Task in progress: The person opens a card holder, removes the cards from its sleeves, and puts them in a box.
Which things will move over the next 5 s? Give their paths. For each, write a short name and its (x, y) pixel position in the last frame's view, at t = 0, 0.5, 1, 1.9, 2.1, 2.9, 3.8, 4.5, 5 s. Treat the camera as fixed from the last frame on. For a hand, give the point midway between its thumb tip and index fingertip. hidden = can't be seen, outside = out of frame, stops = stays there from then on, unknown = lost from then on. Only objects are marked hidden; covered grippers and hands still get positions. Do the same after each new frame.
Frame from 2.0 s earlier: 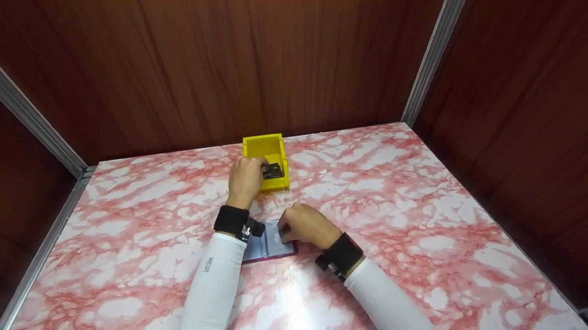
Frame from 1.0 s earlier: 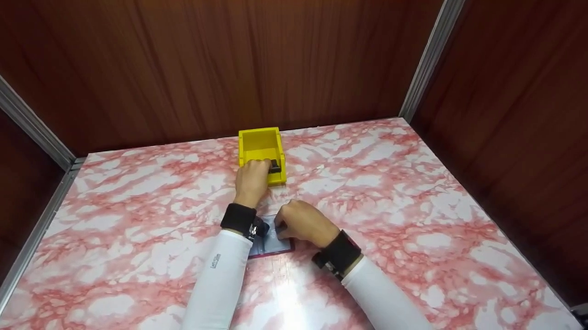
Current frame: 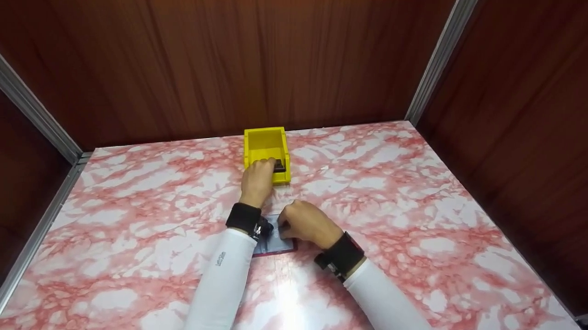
left hand: (274, 164) (268, 164) (266, 165) (257, 206) (253, 218) (255, 227) stops

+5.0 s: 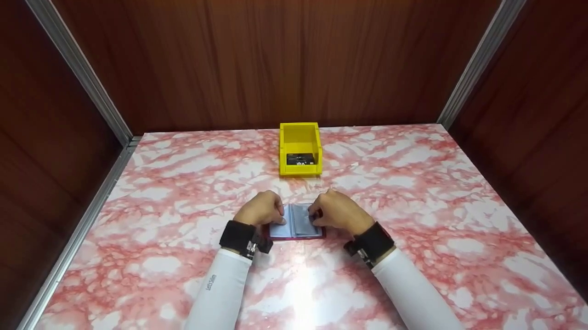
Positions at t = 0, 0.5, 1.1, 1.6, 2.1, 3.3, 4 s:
right hand: (314, 217) (311, 218) (309, 219) (301, 220) (298, 222) (307, 216) (299, 220)

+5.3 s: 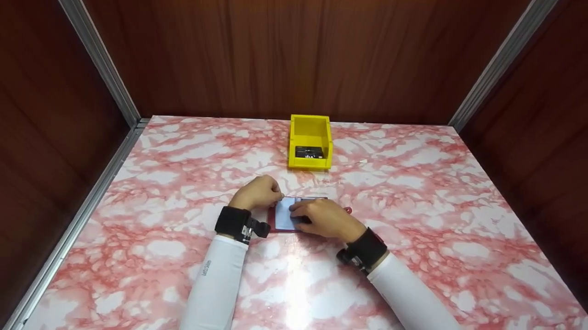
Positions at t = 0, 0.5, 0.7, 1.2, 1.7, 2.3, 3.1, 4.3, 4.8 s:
black VIP card: (311, 213) (311, 213) (311, 213) (311, 213) (312, 213) (310, 213) (307, 212) (305, 212) (298, 211)
left hand: (284, 197) (297, 200) (302, 205) (303, 208) (301, 209) (304, 210) (302, 209) (302, 208) (296, 206)
right hand: (298, 218) (326, 208) (327, 209) (327, 210) (324, 212) (324, 211) (319, 212) stops

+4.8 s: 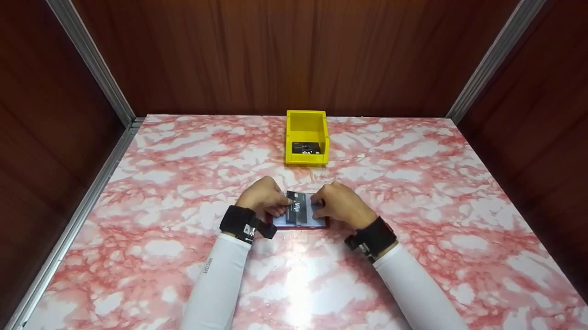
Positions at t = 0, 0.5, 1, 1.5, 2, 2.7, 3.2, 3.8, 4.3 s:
black VIP card: (296, 207) (294, 206) (296, 207) (296, 205) (295, 205) (290, 193) (289, 188) (283, 183) (294, 155)
left hand: (293, 202) (292, 202) (293, 203) (295, 201) (297, 199) (294, 189) (292, 183) (287, 176) (297, 145)

